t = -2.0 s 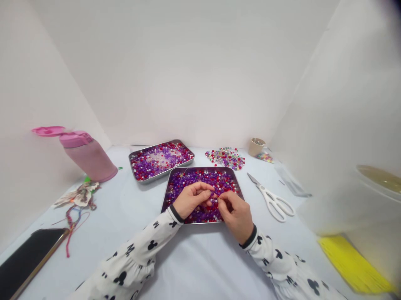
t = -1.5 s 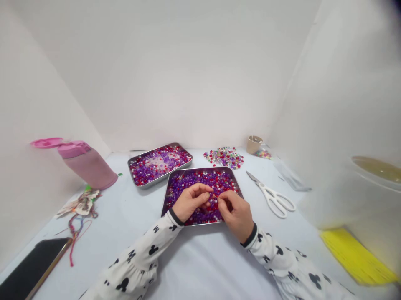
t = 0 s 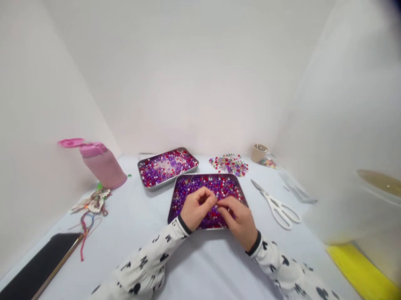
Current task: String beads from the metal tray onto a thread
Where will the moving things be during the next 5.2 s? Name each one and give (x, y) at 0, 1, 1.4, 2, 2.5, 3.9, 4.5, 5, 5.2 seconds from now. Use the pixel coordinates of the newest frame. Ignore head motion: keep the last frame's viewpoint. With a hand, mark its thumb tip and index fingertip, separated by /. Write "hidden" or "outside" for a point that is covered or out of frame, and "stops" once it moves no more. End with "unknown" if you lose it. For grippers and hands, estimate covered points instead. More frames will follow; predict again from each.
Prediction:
thin clear thread with strung beads: (217, 203) (223, 203) (222, 202) (224, 200) (223, 200) (216, 197) (216, 195) stops
left hand: (217, 197)/(214, 202) (187, 216)/(185, 221) (207, 201)/(209, 199) (208, 196)/(209, 198) (214, 192)/(214, 195) (216, 200)/(214, 195) (215, 195)/(211, 193) (212, 190)/(209, 190) (211, 190)/(210, 191)
right hand: (221, 207)/(217, 205) (228, 201)/(228, 206) (226, 203)/(225, 208) (228, 201)/(227, 206) (227, 201)/(226, 207) (222, 202)/(220, 207) (223, 195)/(220, 198) (225, 192)/(224, 195) (225, 193)/(223, 196)

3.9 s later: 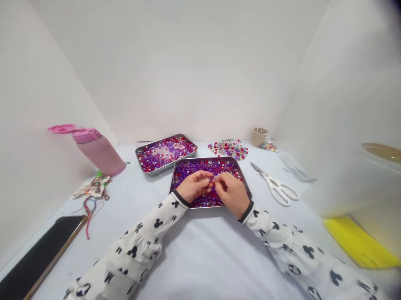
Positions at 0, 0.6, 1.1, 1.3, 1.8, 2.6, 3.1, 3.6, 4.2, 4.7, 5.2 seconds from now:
left hand: (213, 181)/(212, 177) (212, 176)/(209, 175) (209, 173)/(207, 173) (209, 173)/(208, 174) (212, 182)/(210, 178) (213, 178)/(212, 178) (215, 185)/(215, 182) (213, 180)/(213, 180) (214, 184)/(215, 181) stops
right hand: (220, 184)/(218, 188) (221, 177)/(218, 180) (223, 174)/(222, 177) (223, 176)/(221, 178) (219, 180)/(218, 184) (219, 184)/(219, 188) (219, 184)/(219, 189) (221, 186)/(219, 190) stops

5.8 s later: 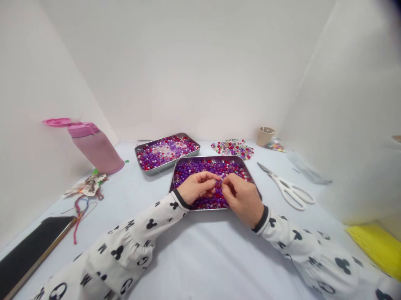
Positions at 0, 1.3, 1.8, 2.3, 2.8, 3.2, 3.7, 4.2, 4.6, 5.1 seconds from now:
thin clear thread with strung beads: (221, 181) (220, 181) (218, 181) (220, 178) (218, 178) (223, 176) (228, 174) (226, 177) stops
left hand: (219, 183)/(219, 181) (219, 182)/(217, 181) (219, 182)/(214, 186) (210, 167)/(208, 177) (208, 166)/(208, 174) (197, 160)/(200, 166) (222, 174)/(224, 173) (216, 179)/(218, 180) (218, 174)/(217, 176) (221, 180)/(217, 175)
right hand: (226, 186)/(225, 191) (225, 186)/(220, 186) (223, 189)/(216, 183) (229, 180)/(228, 187) (225, 180)/(222, 183) (230, 170)/(231, 177) (231, 170)/(232, 175) (230, 173)/(230, 175) (227, 177)/(226, 181) (229, 183)/(227, 186)

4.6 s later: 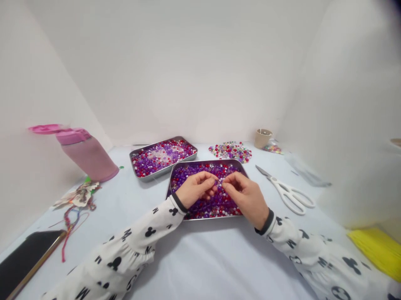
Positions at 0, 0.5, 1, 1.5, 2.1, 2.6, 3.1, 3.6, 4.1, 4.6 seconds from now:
right hand: (227, 184)/(226, 188) (229, 189)/(227, 193) stops

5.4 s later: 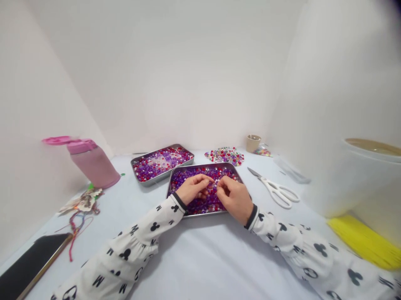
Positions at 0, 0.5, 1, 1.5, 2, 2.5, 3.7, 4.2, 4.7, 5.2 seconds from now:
left hand: (213, 180)/(213, 183) (213, 181)/(214, 183) (215, 183)/(211, 183) (212, 177)/(208, 184) (211, 176)/(209, 182) (195, 167)/(198, 169) (210, 179)/(210, 176) (214, 183)/(212, 180) stops
right hand: (222, 188)/(220, 192) (221, 188)/(219, 193) (219, 186)/(215, 182) (219, 184)/(216, 181) (219, 184)/(216, 184) (225, 176)/(225, 181) (222, 185)/(221, 190) stops

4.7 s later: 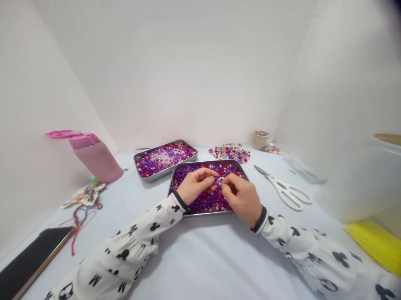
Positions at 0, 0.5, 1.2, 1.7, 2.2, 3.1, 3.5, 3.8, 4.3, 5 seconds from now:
left hand: (217, 179)/(218, 177) (218, 181)/(217, 177) (218, 183)/(217, 179) (217, 182)/(218, 179) (218, 181)/(220, 178) (212, 173)/(211, 178) (194, 159)/(195, 157) (196, 167)/(202, 166) (206, 173)/(218, 170) (192, 175)/(200, 177)
right hand: (226, 185)/(224, 191) (226, 187)/(224, 193) (225, 187)/(224, 193) (226, 187)/(224, 192) (224, 186)/(223, 192) (227, 178)/(222, 178) (228, 179)/(223, 181) (229, 177)/(225, 183) stops

